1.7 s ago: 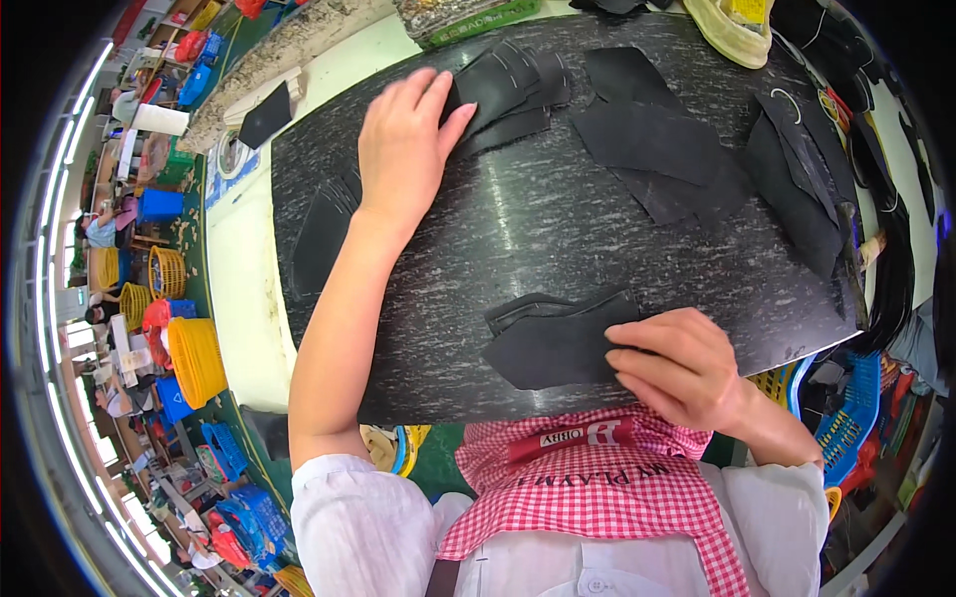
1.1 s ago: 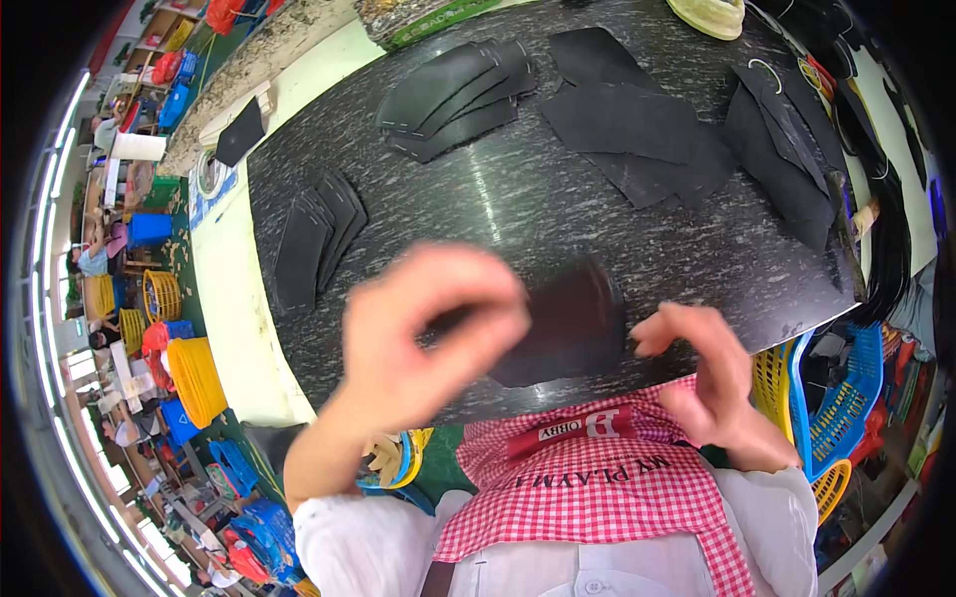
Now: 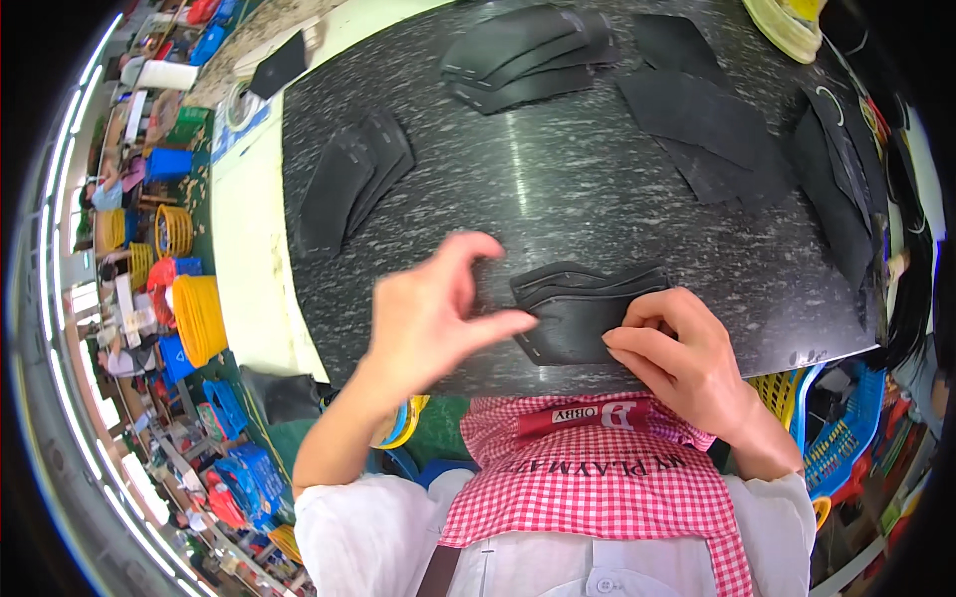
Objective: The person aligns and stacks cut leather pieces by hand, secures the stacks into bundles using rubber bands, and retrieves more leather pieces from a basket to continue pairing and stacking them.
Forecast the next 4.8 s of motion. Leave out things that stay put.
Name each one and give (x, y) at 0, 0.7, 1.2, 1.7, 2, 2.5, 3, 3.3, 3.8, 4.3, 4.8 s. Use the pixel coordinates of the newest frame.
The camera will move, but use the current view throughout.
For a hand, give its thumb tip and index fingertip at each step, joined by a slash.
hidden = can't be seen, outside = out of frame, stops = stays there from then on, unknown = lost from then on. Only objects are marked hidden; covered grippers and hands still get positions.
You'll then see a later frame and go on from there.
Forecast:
stack of black leather pieces: (583, 287) (348, 175) hidden hidden hidden hidden hidden hidden hidden hidden hidden
black leather piece: (583, 328) (332, 187) (316, 189) stops
black fabric lining piece: (677, 45) (673, 48) (826, 17) (606, 322) (625, 356) (626, 318) (626, 312) (631, 310) (628, 311) (625, 298) (625, 298)
black leather piece: (505, 40) (505, 40) (505, 40) (500, 32) (615, 306) (588, 275) (578, 272) (579, 271) (582, 272) (580, 273) (618, 338)
left hand: (507, 313)/(485, 256) (346, 219)/(317, 176) (689, 201)/(721, 157) (500, 55)/(479, 21) (562, 317)/(570, 286) (561, 293)/(576, 261) (542, 288)/(558, 255) (541, 287)/(557, 254) (547, 289)/(560, 256) (545, 288)/(564, 255) (569, 349)/(589, 321)
right hand: (620, 355)/(619, 340) (691, 52)/(703, 39) (811, 76)/(820, 58) (633, 374)/(639, 340) (661, 369)/(666, 342) (639, 397)/(622, 396) (632, 396)/(607, 385) (618, 404)/(603, 396) (612, 395)/(608, 384) (602, 468)/(599, 452) (659, 332)/(672, 315)

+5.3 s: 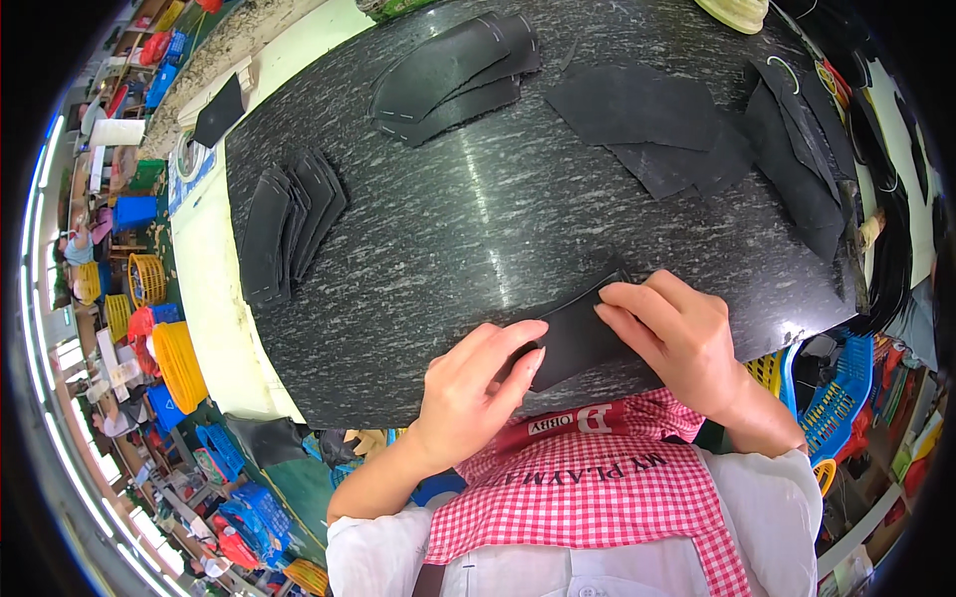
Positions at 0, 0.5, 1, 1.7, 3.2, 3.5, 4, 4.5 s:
black fabric lining piece: (633, 106) (633, 106) (616, 107) (560, 315) (560, 315) (560, 315) hidden hidden
black leather piece: (435, 69) (435, 69) (447, 60) (566, 393) (579, 374) (571, 339) (563, 340) (558, 343)
black fabric lining piece: hidden hidden hidden (633, 106) (633, 106) (633, 106) (633, 106) (681, 93)
left hand: (532, 357)/(539, 325) (477, 340)/(466, 315) (441, 87)/(425, 48) (547, 401)/(544, 354) (509, 389)/(530, 366) (505, 348)/(529, 325) (507, 333)/(507, 311) (434, 88)/(410, 52)
right hand: (604, 314)/(613, 302) (603, 384)/(586, 343) (650, 142)/(646, 125) (606, 401)/(622, 374) (620, 384)/(645, 359) (617, 338)/(625, 323) (627, 332)/(623, 320) (691, 189)/(687, 143)

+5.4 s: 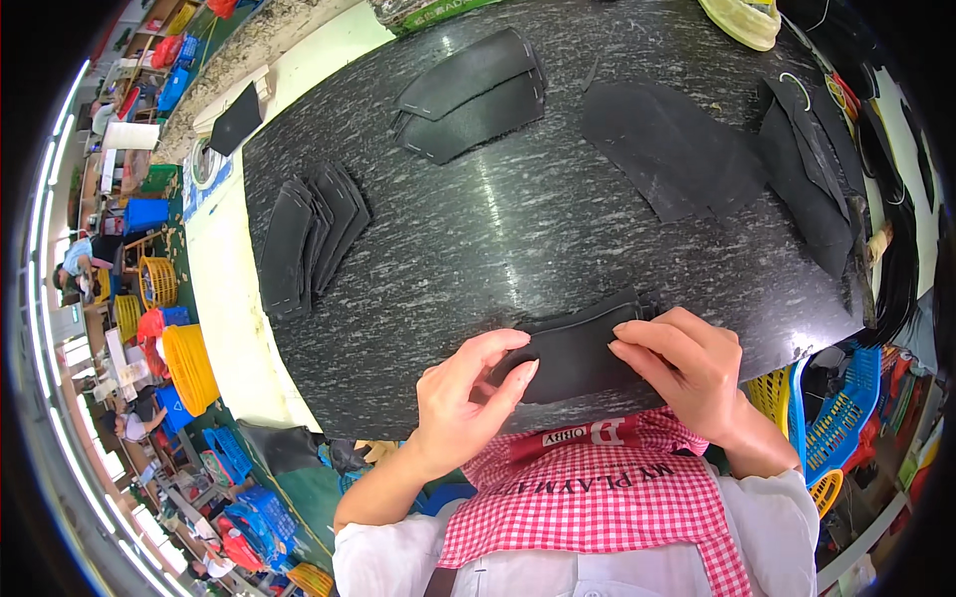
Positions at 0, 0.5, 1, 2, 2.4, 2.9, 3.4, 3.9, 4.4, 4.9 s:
black fabric lining piece: (650, 131) (647, 126) (543, 361) hidden hidden hidden hidden hidden hidden hidden
black leather piece: (465, 73) (465, 73) (468, 59) (569, 355) (582, 362) (285, 256) (286, 268) stops
black fabric lining piece: hidden hidden (684, 140) (684, 140) (684, 140) (661, 192) (568, 373) (568, 373) hidden hidden
black leather piece: (478, 119) (478, 119) (478, 119) (478, 119) (478, 119) (478, 119) (572, 314) (586, 351) (574, 350) hidden
black fabric lining piece: hidden hidden hidden hidden hidden (696, 143) (696, 143) (696, 143) (673, 135) (566, 359)
black leather piece: hidden hidden hidden hidden hidden hidden (468, 88) (468, 88) (468, 88) (437, 97)
left hand: (526, 366)/(517, 335) (536, 317)/(523, 260) (452, 91)/(427, 63) (513, 363)/(487, 319) (573, 369)/(566, 312) (292, 223)/(264, 197) (530, 324)/(508, 298) (534, 365)/(536, 342) (480, 218)/(460, 178) (393, 161)/(362, 128)
right hand: (618, 346)/(624, 330) (682, 197)/(688, 160) (607, 393)/(588, 355) (624, 345)/(626, 340) (692, 234)/(694, 212) (680, 254)/(672, 219) (636, 412)/(648, 373) (636, 346)/(638, 330) (689, 195)/(691, 177) (601, 397)/(586, 365)

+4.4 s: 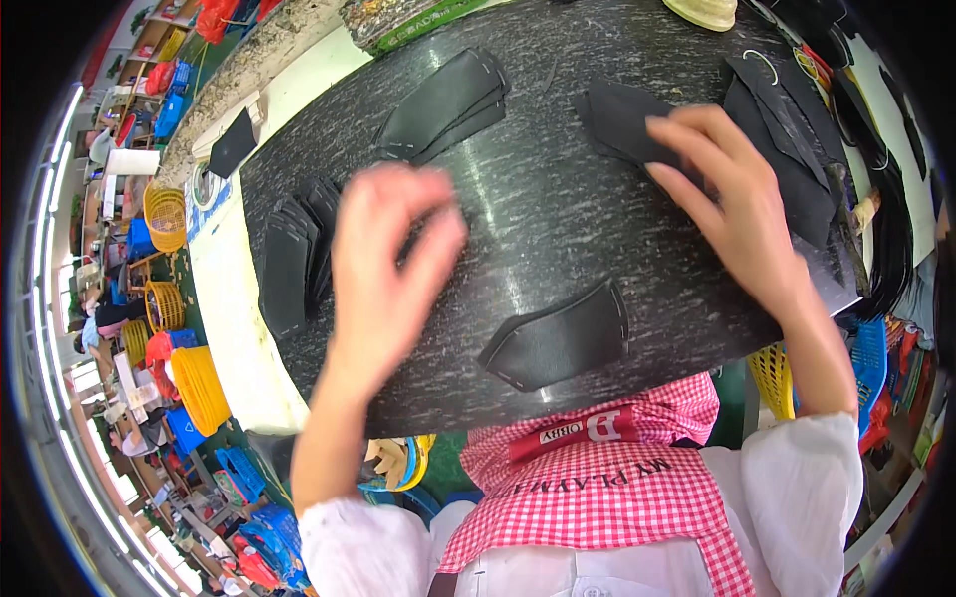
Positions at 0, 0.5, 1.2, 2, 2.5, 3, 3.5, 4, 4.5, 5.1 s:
black fabric lining piece: (635, 122) (550, 350) (574, 316) hidden hidden hidden hidden hidden hidden hidden
black leather piece: (436, 100) (405, 111) (574, 354) (553, 358) hidden hidden hidden hidden hidden hidden
black fabric lining piece: hidden (656, 133) (656, 133) (716, 236) (556, 339) hidden hidden hidden hidden hidden
black leather piece: hidden (482, 88) (482, 88) (449, 178) (564, 398) (571, 362) (565, 358) hidden hidden hidden
black fabric lining piece: hidden hidden hidden (653, 142) (653, 142) (653, 142) (647, 149) (545, 359) (568, 335) hidden
black leather piece: hidden hidden hidden (442, 125) (442, 125) (442, 125) (460, 121) (454, 124) (565, 381) (551, 367)
left hand: (458, 220)/(437, 184) (371, 173)/(341, 144) (524, 368)/(514, 327) (400, 176)/(381, 152) (527, 411)/(526, 372) (527, 370)/(519, 333) (452, 141)/(419, 100) (454, 142)/(431, 109) (522, 382)/(516, 334) (460, 189)/(428, 150)
right hand: (660, 181)/(661, 162) (589, 388)/(571, 356) (625, 350)/(627, 337) (686, 245)/(680, 210) (618, 402)/(634, 390) (629, 366)/(625, 353) (672, 187)/(669, 168) (586, 402)/(580, 379) (615, 383)/(618, 368) (666, 260)/(663, 228)

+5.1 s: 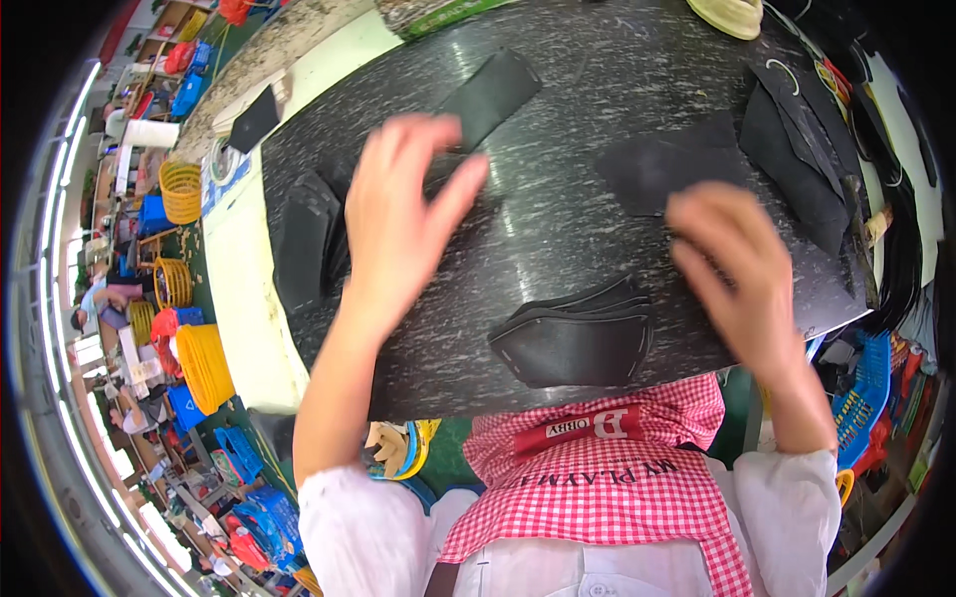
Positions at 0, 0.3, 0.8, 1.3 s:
black leather piece: (490, 97) (496, 103) (450, 227) (650, 224)
black fabric lining piece: (668, 172) (676, 184) (689, 161) (684, 236)
left hand: (483, 175)/(454, 134) (486, 137)/(453, 111) (420, 255)/(412, 219) (624, 203)/(648, 193)
right hand: (683, 256)/(682, 224) (707, 210)/(699, 190) (732, 178)/(714, 158) (654, 212)/(648, 191)

